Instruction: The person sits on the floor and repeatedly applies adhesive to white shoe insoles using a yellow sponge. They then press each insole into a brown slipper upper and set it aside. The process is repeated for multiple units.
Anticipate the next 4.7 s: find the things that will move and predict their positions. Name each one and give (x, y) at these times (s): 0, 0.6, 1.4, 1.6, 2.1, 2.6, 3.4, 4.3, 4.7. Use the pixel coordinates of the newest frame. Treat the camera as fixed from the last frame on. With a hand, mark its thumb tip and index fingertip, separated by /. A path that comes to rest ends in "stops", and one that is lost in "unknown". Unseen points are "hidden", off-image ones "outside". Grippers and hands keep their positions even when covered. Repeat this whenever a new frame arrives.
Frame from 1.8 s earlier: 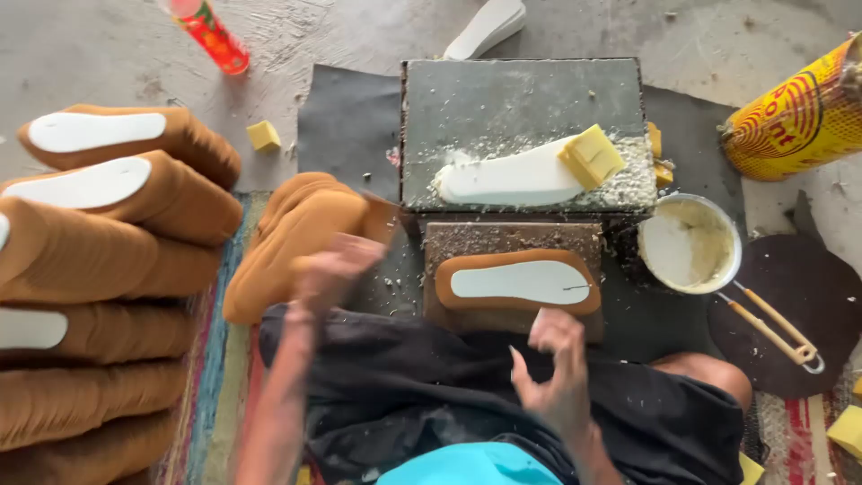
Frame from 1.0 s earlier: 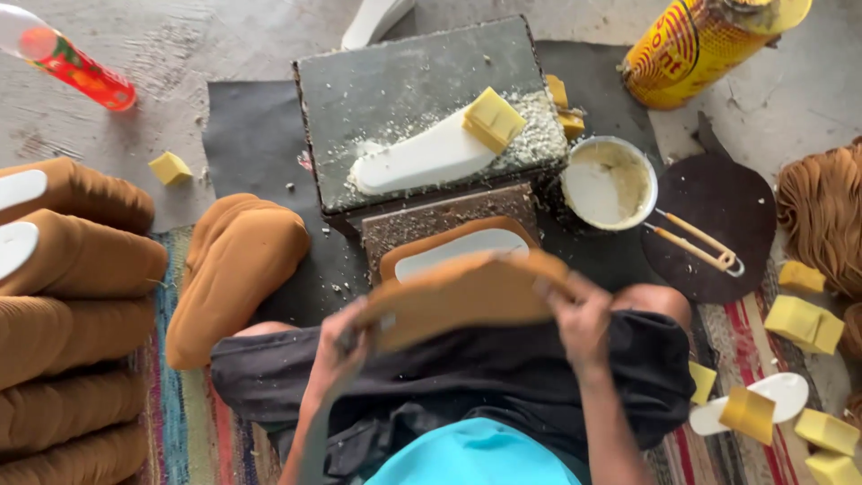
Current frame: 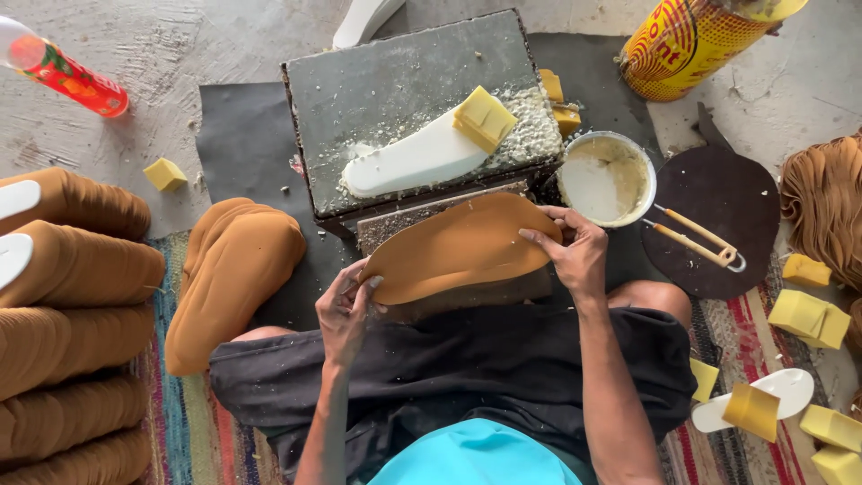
yellow glue sponge: (485, 119) (485, 119) (619, 163) (601, 188) (600, 149) (538, 105) (364, 163) (562, 124) (501, 126)
white insole: (415, 158) (415, 158) (415, 158) (415, 158) (415, 158) (415, 158) (415, 158) (415, 158) (379, 207)
left hand: (378, 281)/(373, 260) (366, 270)/(357, 261) (382, 206)/(378, 188) (382, 201)/(378, 187) (376, 198)/(383, 184) (359, 204)/(375, 184) (462, 130)/(514, 77) (363, 192)/(368, 181) (277, 245)/(274, 226)
right hand: (526, 233)/(537, 211) (525, 235)/(550, 224) (621, 180)/(630, 177) (613, 193)/(617, 187) (600, 163)/(616, 138) (519, 128)/(513, 103) (396, 218)/(393, 192) (559, 148)/(569, 116) (488, 175)/(498, 135)

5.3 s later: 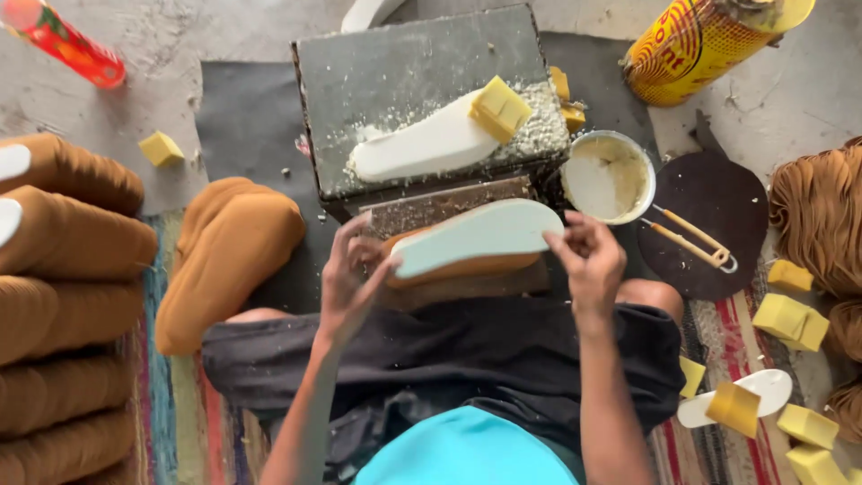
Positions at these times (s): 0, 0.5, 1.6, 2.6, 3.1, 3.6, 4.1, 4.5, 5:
brown slipper upper: (229, 267) (229, 267) (229, 267) (229, 267) (190, 261) (429, 339) (466, 227) (465, 230) (457, 244)
white insole: (477, 236) (456, 248) (461, 245) (455, 244) (455, 244) (455, 244) hidden hidden hidden
left hand: (390, 267)/(367, 230) (396, 258)/(374, 238) (401, 261)/(384, 244) (229, 221)/(222, 220) (223, 230)/(220, 221) (372, 358)/(387, 307) (377, 253)/(373, 234) (377, 254)/(372, 234) (385, 255)/(376, 245)
right hand: (545, 240)/(559, 221) (516, 248)/(531, 238) (477, 264)/(480, 239) (600, 284)/(580, 286) (451, 324)/(452, 308) (503, 300)/(501, 293) (526, 233)/(535, 209) (527, 230)/(539, 204) (516, 231)/(530, 216)

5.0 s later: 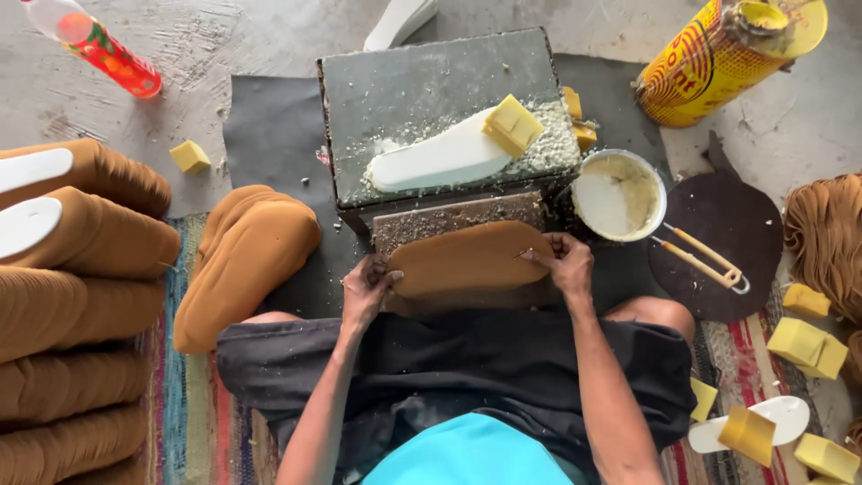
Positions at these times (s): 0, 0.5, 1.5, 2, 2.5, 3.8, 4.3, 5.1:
yellow glue sponge: (513, 125) (529, 120) (469, 117) (529, 86) (367, 170) (511, 119) (503, 127) (503, 127)
white insole: (440, 158) (440, 158) (440, 158) (440, 158) (440, 158) (406, 159) (390, 295) (467, 263)
left hand: (398, 271)/(390, 261) (379, 193)/(387, 183) (365, 192)/(391, 177) (382, 207)/(393, 187) (474, 139)/(535, 87) (337, 207)/(335, 190) (307, 314)/(304, 300) (403, 271)/(382, 251)
right hand: (527, 251)/(541, 237) (537, 146)/(554, 119) (484, 149)/(473, 137) (519, 107)/(520, 94) (396, 217)/(398, 188) (514, 146)/(530, 113) (481, 263)/(476, 235) (526, 255)/(541, 244)

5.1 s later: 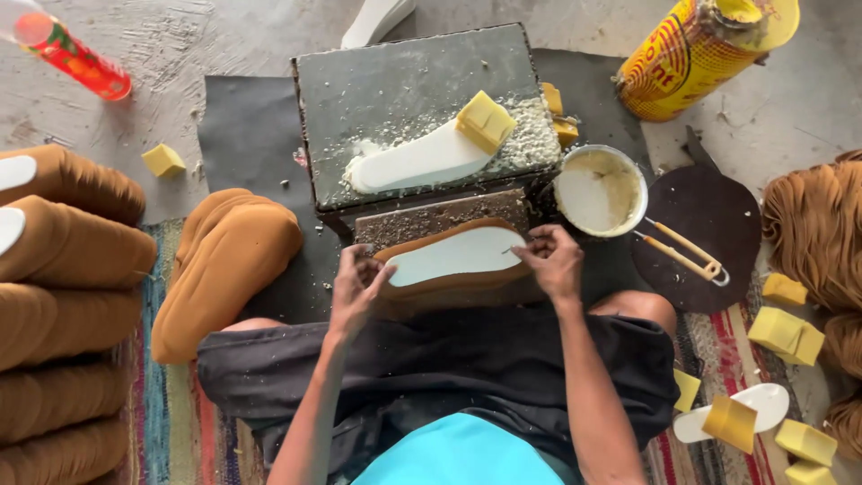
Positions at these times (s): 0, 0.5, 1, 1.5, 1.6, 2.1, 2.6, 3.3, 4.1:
brown slipper upper: (226, 276) (226, 276) (226, 276) (226, 276) (226, 276) (226, 276) (453, 328) (461, 245) (453, 253)
left hand: (391, 267)/(369, 248) (397, 268)/(379, 252) (399, 266)/(380, 250) (367, 254)/(363, 239) (292, 234)/(288, 230) (240, 231)/(224, 231) (409, 348)/(426, 323) (380, 267)/(377, 249) (383, 268)/(370, 265)
right hand: (513, 247)/(528, 235) (490, 264)/(490, 250) (477, 268)/(481, 248) (505, 276)/(507, 264) (555, 281)/(548, 277) (535, 302)/(531, 298) (472, 325)/(477, 292) (529, 244)/(531, 236) (516, 245)/(534, 238)

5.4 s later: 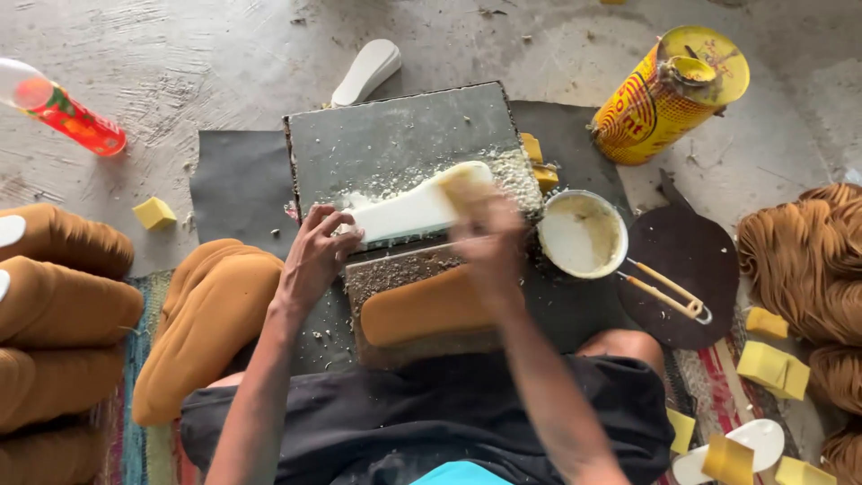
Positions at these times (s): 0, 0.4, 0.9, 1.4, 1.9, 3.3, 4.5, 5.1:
yellow glue sponge: (462, 190) (484, 168) (421, 207) (416, 249) (494, 210) (453, 197) stops
white insole: (415, 210) (415, 210) (415, 210) (415, 210) (415, 210) (394, 350) (432, 309) (434, 307)
left hand: (347, 249)/(362, 235) (366, 254)/(356, 242) (429, 183)/(438, 151) (382, 203)/(395, 178) (346, 251)/(350, 237) (311, 376)/(306, 363) (373, 323)/(353, 304) (374, 325)/(353, 304)
right hand: (456, 218)/(458, 191) (478, 197)/(473, 169) (442, 217)/(445, 191) (422, 278)/(411, 246) (504, 231)/(487, 201) (475, 333)/(480, 307) (466, 319)/(462, 302) (457, 325)/(456, 303)

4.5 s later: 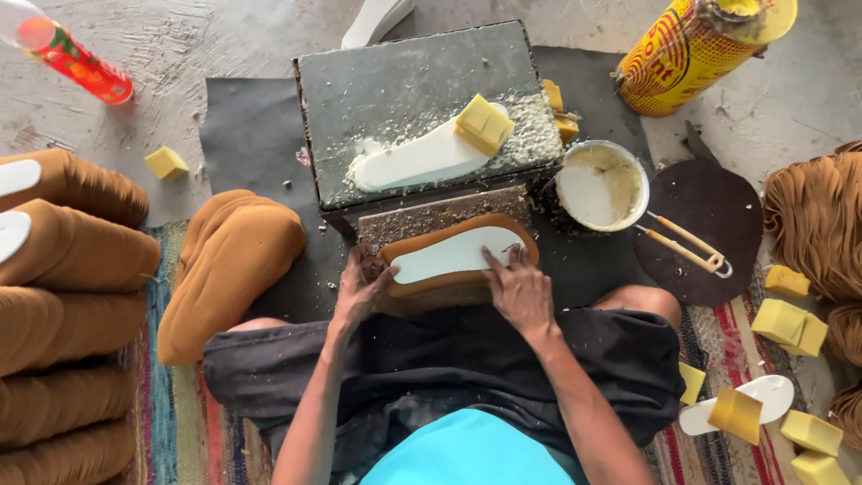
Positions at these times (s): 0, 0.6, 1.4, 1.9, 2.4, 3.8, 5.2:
yellow glue sponge: (483, 125) (483, 125) (483, 125) (483, 125) (483, 125) (505, 121) (482, 123)
brown slipper upper: (232, 278) (232, 278) (232, 278) (227, 264) (439, 352) (457, 256) (457, 256)
left hand: (396, 267)/(377, 248) (397, 269)/(376, 248) (229, 227)/(202, 222) (260, 250)/(265, 228) (384, 378)/(405, 334) (384, 192)/(377, 173) (366, 201)/(385, 190)
right hand: (491, 266)/(487, 248) (480, 272)/(481, 251) (578, 330)/(585, 336) (496, 319)/(512, 314) (493, 339)/(485, 335) (510, 143)/(524, 121) (479, 155)/(469, 132)

